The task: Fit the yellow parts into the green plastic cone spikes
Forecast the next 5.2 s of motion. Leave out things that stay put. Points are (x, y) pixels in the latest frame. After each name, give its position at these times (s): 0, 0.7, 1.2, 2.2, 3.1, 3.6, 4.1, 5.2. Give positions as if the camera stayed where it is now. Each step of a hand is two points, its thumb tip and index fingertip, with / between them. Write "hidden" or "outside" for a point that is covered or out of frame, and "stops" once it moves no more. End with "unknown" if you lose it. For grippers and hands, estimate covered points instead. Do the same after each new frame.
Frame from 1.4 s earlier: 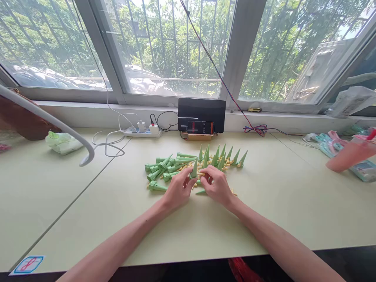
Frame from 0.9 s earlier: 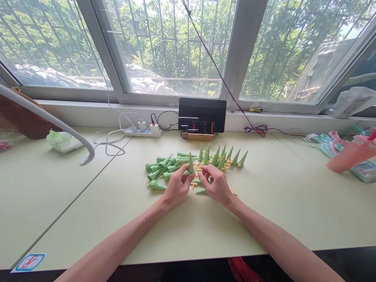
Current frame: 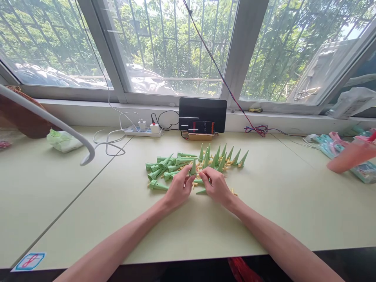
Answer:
right hand: (201, 173)/(202, 181) (201, 173)/(199, 174) (202, 173)/(197, 171) (202, 173)/(196, 172) (202, 174)/(196, 173) (202, 174)/(197, 174) (202, 174)/(197, 175) (200, 174)/(200, 179)

